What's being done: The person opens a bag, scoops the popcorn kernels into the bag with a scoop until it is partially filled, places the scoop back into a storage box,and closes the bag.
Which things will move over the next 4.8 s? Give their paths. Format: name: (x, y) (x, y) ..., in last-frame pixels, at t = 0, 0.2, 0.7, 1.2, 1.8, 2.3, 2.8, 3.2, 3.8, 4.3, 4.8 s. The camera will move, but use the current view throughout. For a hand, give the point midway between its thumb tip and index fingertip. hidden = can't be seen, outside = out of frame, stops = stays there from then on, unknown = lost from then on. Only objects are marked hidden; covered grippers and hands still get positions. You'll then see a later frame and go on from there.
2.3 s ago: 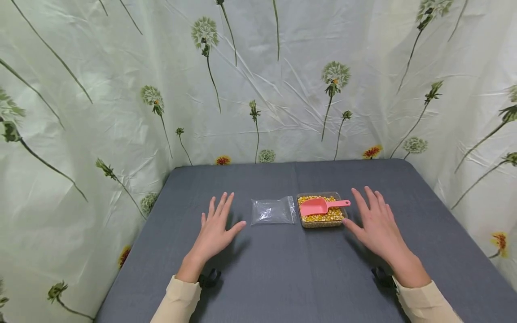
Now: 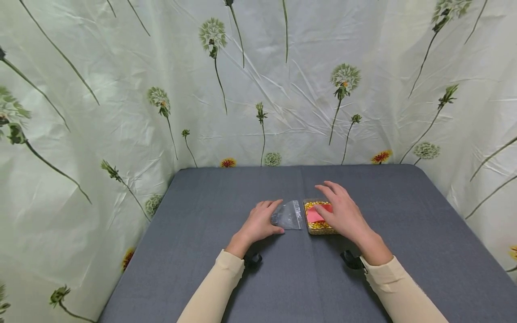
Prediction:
clear plastic zip bag: (284, 215) (286, 216) (285, 215) (286, 204) (292, 202) (295, 201) (295, 203) (292, 205) (296, 214) stops
left hand: (282, 216) (280, 217) (272, 218) (275, 210) (283, 207) (286, 207) (288, 207) (295, 208) stops
right hand: (314, 198) (313, 198) (311, 198) (310, 197) (308, 198) (309, 199) (308, 202) (307, 203) (299, 210) (294, 215) (295, 216)

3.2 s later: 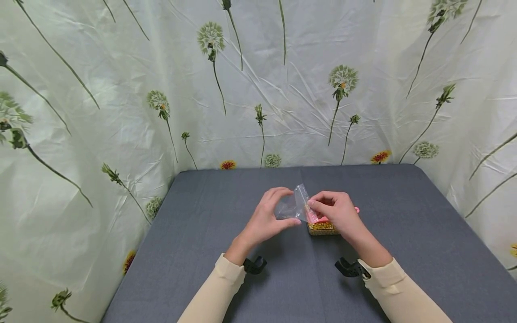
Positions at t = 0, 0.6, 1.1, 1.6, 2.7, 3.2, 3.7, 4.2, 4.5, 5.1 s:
clear plastic zip bag: (291, 205) (296, 214) (293, 217) (294, 218) (293, 213) (293, 219) stops
right hand: (307, 204) (299, 211) (293, 216) stops

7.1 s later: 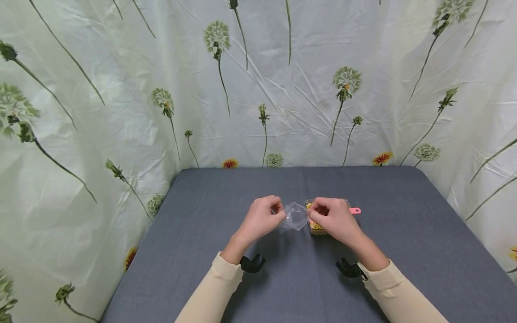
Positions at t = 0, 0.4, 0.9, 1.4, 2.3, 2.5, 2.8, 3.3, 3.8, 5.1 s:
pink plastic scoop: (354, 211) (354, 211) (354, 211) (354, 211) (354, 211) (354, 211) (354, 211) (354, 211) (330, 211) (334, 210)
left hand: (279, 215) (291, 207) (303, 215) (304, 216) (299, 213) (297, 211) (294, 209) (293, 209) stops
right hand: (308, 215) (307, 215) (305, 213) (306, 212) (305, 211) (307, 211) (316, 214) (333, 212) (342, 212) (347, 214)

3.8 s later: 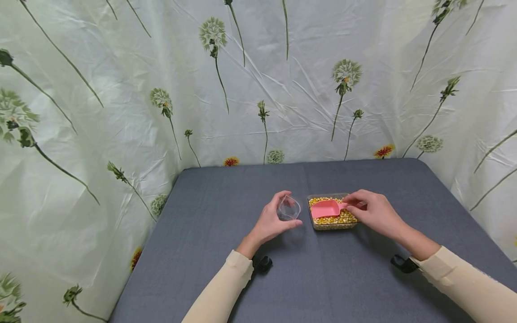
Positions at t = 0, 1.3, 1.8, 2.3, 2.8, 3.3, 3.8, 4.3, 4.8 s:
pink plastic scoop: (330, 208) (336, 207) (349, 205) (353, 200) (344, 204) (337, 207) stops
right hand: (344, 207) (349, 209) (363, 207) (369, 200) (356, 207) (345, 209) stops

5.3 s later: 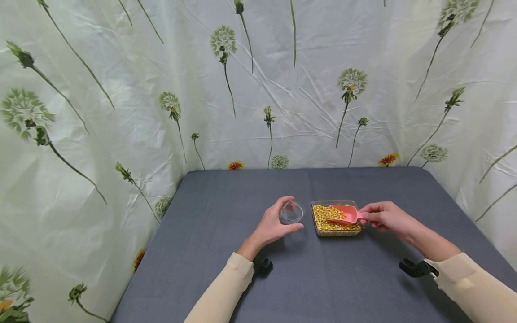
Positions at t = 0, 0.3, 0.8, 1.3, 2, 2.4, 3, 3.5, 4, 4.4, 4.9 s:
pink plastic scoop: (346, 214) (347, 213) (347, 210) (342, 206) (325, 205) (314, 208) (307, 212) (305, 214) stops
right hand: (359, 216) (361, 215) (362, 212) (356, 208) (339, 206) (327, 207) (320, 211) (318, 212) stops

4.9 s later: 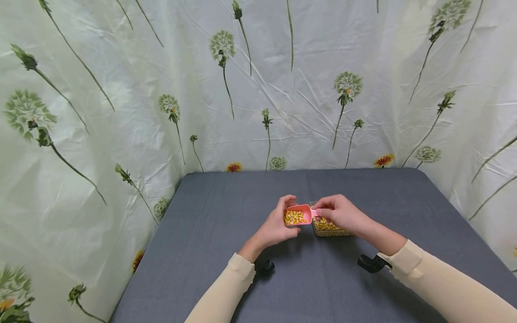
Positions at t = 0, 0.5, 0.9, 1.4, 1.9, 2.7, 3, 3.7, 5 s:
pink plastic scoop: (300, 215) (300, 216) (299, 217) (297, 214) (296, 211) (297, 208) (297, 206) (316, 201) (350, 208)
left hand: (297, 215) (298, 216) (297, 216) (297, 214) (292, 208) (295, 213) (295, 212) (293, 211) (288, 208)
right hand: (312, 213) (311, 213) (309, 214) (308, 211) (309, 209) (309, 208) (308, 208) (328, 200) (361, 204)

